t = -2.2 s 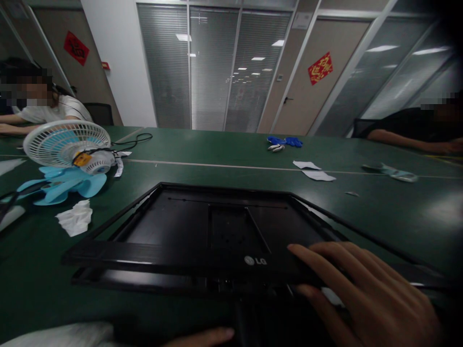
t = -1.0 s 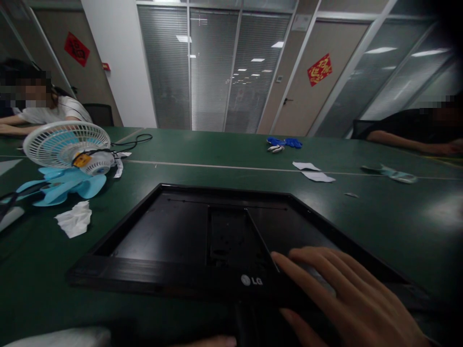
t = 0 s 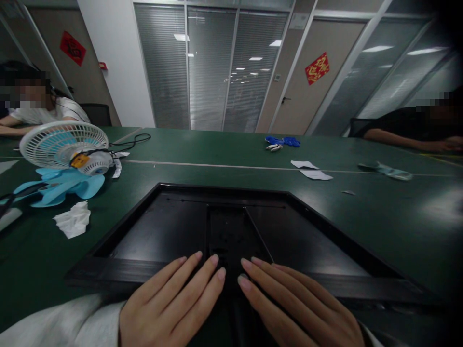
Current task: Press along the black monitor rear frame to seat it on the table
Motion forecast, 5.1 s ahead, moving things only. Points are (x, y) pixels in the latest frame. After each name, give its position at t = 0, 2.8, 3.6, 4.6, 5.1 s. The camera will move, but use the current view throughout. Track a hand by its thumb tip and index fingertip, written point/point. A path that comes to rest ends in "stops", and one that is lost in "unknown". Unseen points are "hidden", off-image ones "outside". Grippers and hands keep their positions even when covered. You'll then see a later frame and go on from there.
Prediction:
left hand: (196, 309)/(223, 278) (164, 174)/(161, 163) (194, 190)/(194, 182) (224, 205)/(227, 191) (224, 206)/(227, 192)

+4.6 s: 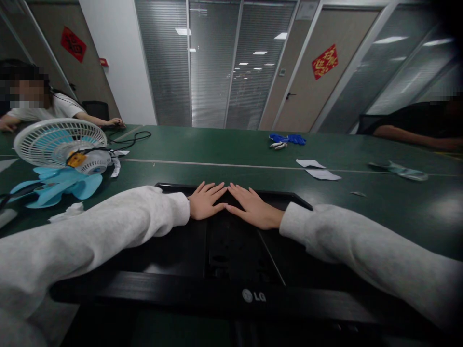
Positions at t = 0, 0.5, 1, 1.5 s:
left hand: (225, 208)/(228, 193) (225, 209)/(228, 193) (224, 209)/(227, 193) (195, 262)/(205, 235)

